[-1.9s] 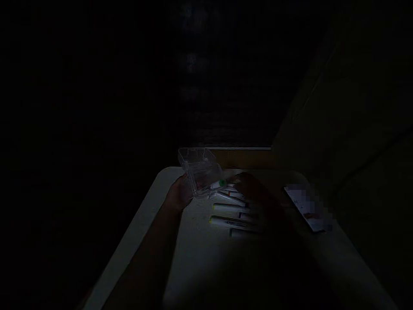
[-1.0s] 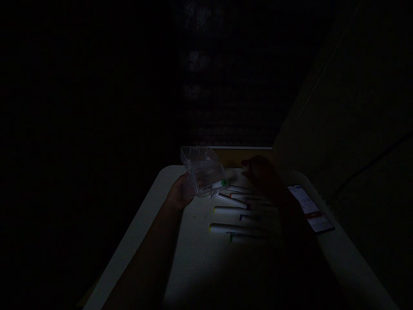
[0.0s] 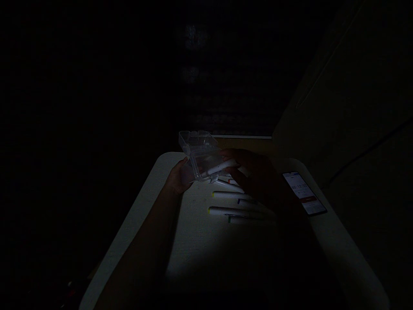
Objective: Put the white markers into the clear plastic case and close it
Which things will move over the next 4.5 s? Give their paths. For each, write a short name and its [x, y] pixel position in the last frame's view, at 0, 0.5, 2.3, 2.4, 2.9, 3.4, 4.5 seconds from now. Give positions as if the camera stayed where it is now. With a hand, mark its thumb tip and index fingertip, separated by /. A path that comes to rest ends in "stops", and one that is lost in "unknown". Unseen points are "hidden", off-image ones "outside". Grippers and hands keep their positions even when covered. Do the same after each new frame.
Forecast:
white marker with red cap: [221, 166] [217, 170] [213, 173] [213, 174] [211, 175] [211, 175] hidden
white marker with dark teal cap: hidden hidden [235, 175] [237, 172] [242, 161] [242, 161] [213, 179]
right hand: [229, 169]/[217, 153] [231, 169]/[219, 162] [239, 178]/[238, 174] [242, 174]/[238, 171] [250, 154]/[249, 139] [252, 161]/[258, 145] [227, 176]/[218, 172]

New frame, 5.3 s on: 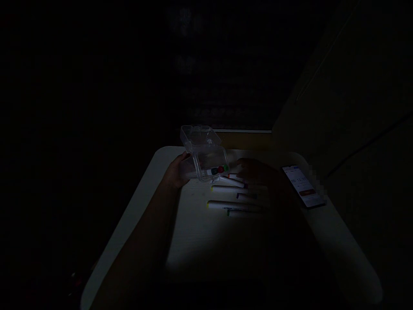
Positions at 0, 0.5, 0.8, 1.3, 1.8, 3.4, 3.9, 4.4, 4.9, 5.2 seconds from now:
white marker with orange cap: [243, 177] [241, 176] [239, 175] [249, 157] [238, 144] [197, 176] [199, 175] [201, 176] [197, 180] [197, 180]
white marker with purple cap: [232, 182] [232, 182] [232, 182] [232, 182] [232, 182] [232, 182] [229, 179] [236, 172] [245, 154] [257, 152]
left hand: [187, 154]/[196, 152] [187, 152]/[196, 152] [188, 153]/[197, 153] [187, 154]/[196, 154] [183, 154]/[190, 154] [185, 153]/[192, 155] [186, 153]/[193, 153] [187, 153]/[194, 155] [185, 156]/[191, 158] [185, 157]/[192, 158]
right hand: [238, 175]/[234, 165] [231, 176]/[230, 174] [229, 176]/[229, 174] [240, 154]/[237, 152] [264, 136]/[263, 124] [228, 159]/[222, 159] [235, 183]/[235, 181] [233, 175]/[234, 173] [254, 148]/[256, 132] [272, 145]/[281, 122]

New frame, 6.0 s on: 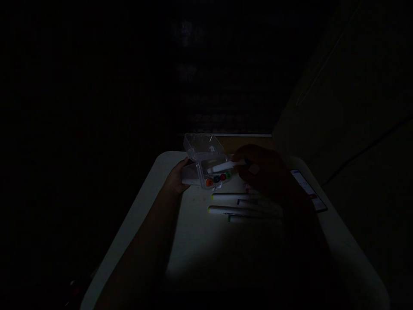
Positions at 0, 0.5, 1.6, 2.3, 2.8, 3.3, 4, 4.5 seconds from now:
white marker with purple cap: [228, 165] [216, 170] [218, 170] [215, 174] hidden hidden [224, 171] [227, 171]
white marker with violet cap: hidden hidden [253, 179] [251, 161] [228, 162] [221, 171] [215, 173] [219, 172]
right hand: [239, 166]/[231, 162] [240, 168]/[235, 167] [242, 176]/[245, 177] [268, 152]/[268, 139] [245, 160]/[241, 154] [241, 172]/[235, 172] [244, 175]/[240, 172] [253, 178]/[250, 182]

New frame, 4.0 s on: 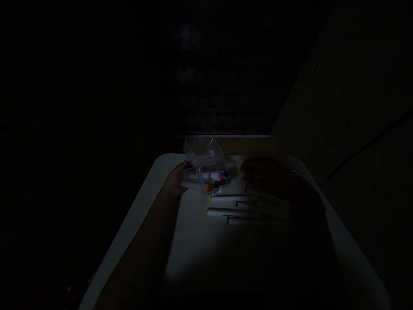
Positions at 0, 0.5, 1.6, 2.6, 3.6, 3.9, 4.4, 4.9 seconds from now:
white marker with pink cap: [263, 193] [257, 186] [240, 173] [211, 177] [213, 177] [212, 178] hidden hidden
white marker with lime cap: [230, 198] [230, 198] [230, 198] [230, 198] [243, 166] [249, 162] [238, 168] [219, 177]
right hand: [245, 176]/[241, 174] [253, 180]/[251, 184] [262, 163]/[262, 155] [238, 182]/[235, 179] [244, 168]/[245, 167] [252, 158]/[249, 136] [248, 174]/[246, 150] [239, 178]/[230, 165]

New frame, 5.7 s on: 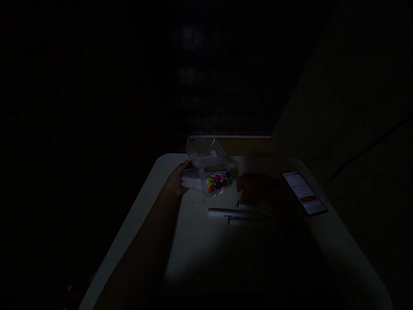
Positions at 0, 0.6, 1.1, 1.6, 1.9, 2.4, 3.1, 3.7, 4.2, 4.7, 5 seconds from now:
white marker with blue cap: [252, 206] [248, 181] [244, 178] [238, 172] [226, 173] [215, 171] [212, 167] [213, 173] [213, 171] [217, 171] [219, 170]
white marker with light blue cap: hidden hidden hidden hidden hidden hidden [257, 181] [259, 177] [252, 171] [227, 171] [225, 172]
right hand: [243, 203]/[240, 192] [244, 185]/[241, 183] unknown

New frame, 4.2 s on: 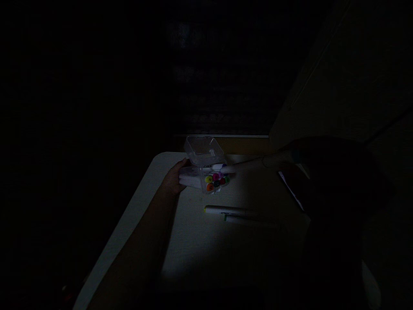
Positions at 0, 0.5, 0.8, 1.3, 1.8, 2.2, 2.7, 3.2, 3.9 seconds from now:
white marker with blue cap: [214, 167] [218, 166] [221, 166] [225, 165] [229, 162] [229, 163] [226, 165] [226, 166] hidden
white marker with light blue cap: [259, 163] [232, 163] [229, 165] [214, 166] [219, 163] [219, 164] [216, 166] stops
white marker with yellow cap: [228, 211] [228, 211] [228, 211] [228, 211] [232, 214] [232, 212] [248, 185] [272, 162] [271, 157]
right hand: [280, 166]/[279, 152] [253, 167]/[249, 159] [252, 168]/[246, 164] [245, 181]/[242, 177] [226, 221]/[223, 213] [228, 215]/[222, 211] [249, 194]/[238, 188] [277, 165]/[276, 139] [281, 157]/[280, 140]

